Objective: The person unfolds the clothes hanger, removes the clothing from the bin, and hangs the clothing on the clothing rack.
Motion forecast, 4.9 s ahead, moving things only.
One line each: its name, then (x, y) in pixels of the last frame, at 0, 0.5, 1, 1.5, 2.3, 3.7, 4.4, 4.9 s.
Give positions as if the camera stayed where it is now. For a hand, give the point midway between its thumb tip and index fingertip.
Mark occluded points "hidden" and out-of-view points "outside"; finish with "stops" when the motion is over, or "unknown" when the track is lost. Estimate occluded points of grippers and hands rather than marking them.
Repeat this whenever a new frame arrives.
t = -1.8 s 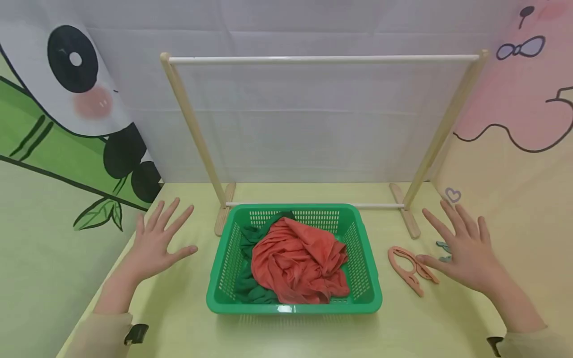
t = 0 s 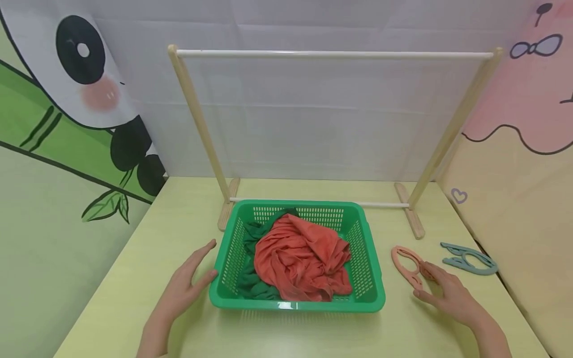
orange folding hanger: (409, 266) (409, 266) (409, 266) (409, 268) (409, 266) (415, 264) (415, 262) (420, 259)
left hand: (209, 254) (211, 260) (213, 264) (211, 264) (208, 271) stops
right hand: (406, 275) (408, 277) (410, 278) (413, 277) (413, 274) (417, 270) (422, 258) (427, 253)

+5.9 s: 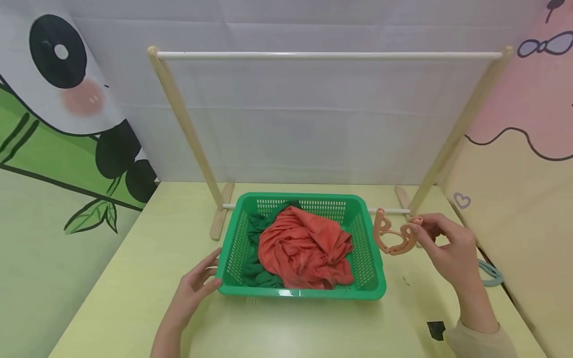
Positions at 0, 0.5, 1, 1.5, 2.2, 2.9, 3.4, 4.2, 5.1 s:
orange folding hanger: (395, 235) (394, 233) (373, 234) (338, 249) (326, 232) (322, 218) (322, 209) (322, 202) (325, 187)
left hand: (213, 263) (213, 261) (244, 232) (306, 233) (308, 210) (307, 197) (297, 188) (270, 183) (272, 197)
right hand: (403, 225) (401, 224) (381, 223) (345, 237) (332, 214) (322, 198) (331, 194) (357, 180) (375, 175)

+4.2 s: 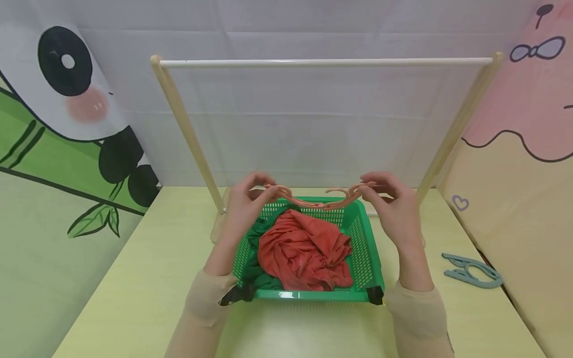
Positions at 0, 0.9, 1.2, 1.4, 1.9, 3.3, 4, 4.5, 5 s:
orange folding hanger: (320, 204) (323, 189) (319, 184) (316, 180) (316, 189) (312, 197) (315, 205) (304, 203) (305, 203)
left hand: (269, 186) (271, 199) (271, 200) (269, 199) (263, 200) (262, 209) (273, 219) (265, 219) (264, 218)
right hand: (353, 182) (371, 177) (369, 181) (365, 184) (351, 199) (349, 199) (343, 202) (368, 187) (365, 189)

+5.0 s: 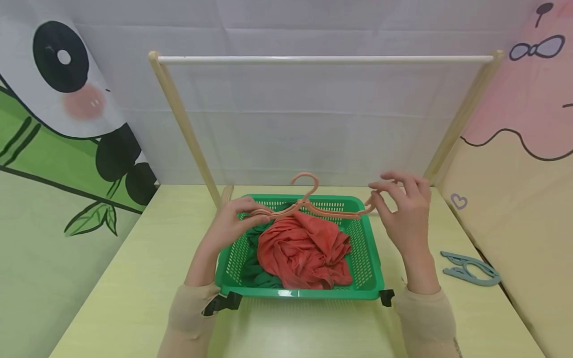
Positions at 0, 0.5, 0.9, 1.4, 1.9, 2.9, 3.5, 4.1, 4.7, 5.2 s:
orange folding hanger: (304, 202) (307, 202) (305, 201) (298, 190) (296, 191) (301, 197) (303, 193) (314, 185) (314, 188) (314, 189)
left hand: (264, 216) (264, 216) (262, 214) (258, 209) (254, 208) (259, 211) (251, 195) (240, 189) (221, 169) (247, 184)
right hand: (365, 187) (359, 202) (367, 200) (374, 200) (368, 209) (341, 216) (345, 213) (355, 205) stops

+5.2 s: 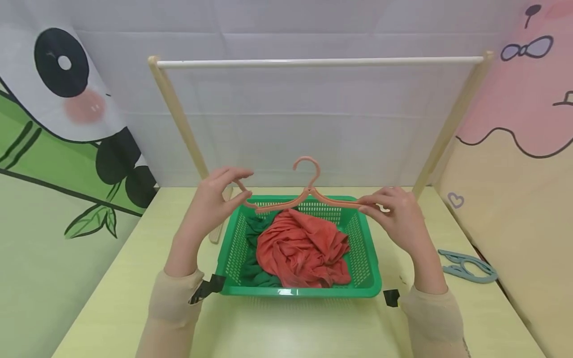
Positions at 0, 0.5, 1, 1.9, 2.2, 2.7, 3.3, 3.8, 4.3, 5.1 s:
orange folding hanger: (311, 189) (316, 182) (321, 180) (321, 179) (320, 178) (325, 179) (327, 177) (325, 179) (326, 178) (336, 178)
left hand: (245, 184) (236, 187) (234, 198) (232, 202) (231, 202) (235, 202) (238, 197) (237, 198) (239, 197) (243, 193)
right hand: (351, 207) (356, 201) (360, 200) (348, 195) (346, 194) (339, 194) (341, 194) (340, 196) (336, 196) (341, 194)

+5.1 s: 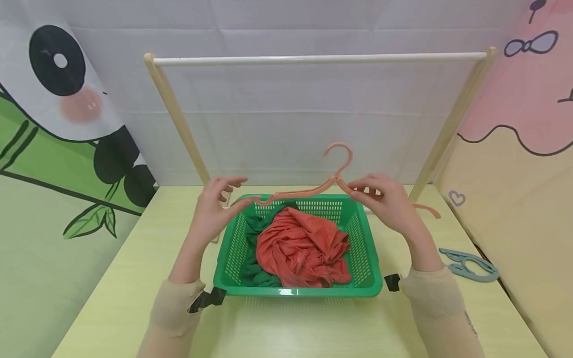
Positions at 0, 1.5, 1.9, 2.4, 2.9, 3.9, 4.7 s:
orange folding hanger: (337, 177) (365, 172) (371, 169) (380, 162) (380, 173) (364, 187) (365, 189)
red garment: (303, 249) (303, 247) (298, 238) (289, 223) (294, 234) (294, 232) (295, 240)
left hand: (242, 192) (282, 220) (276, 186) (256, 160) (253, 175) (272, 165) (265, 193)
right hand: (341, 193) (365, 191) (370, 188) (378, 183) (379, 192) (367, 206) (370, 208)

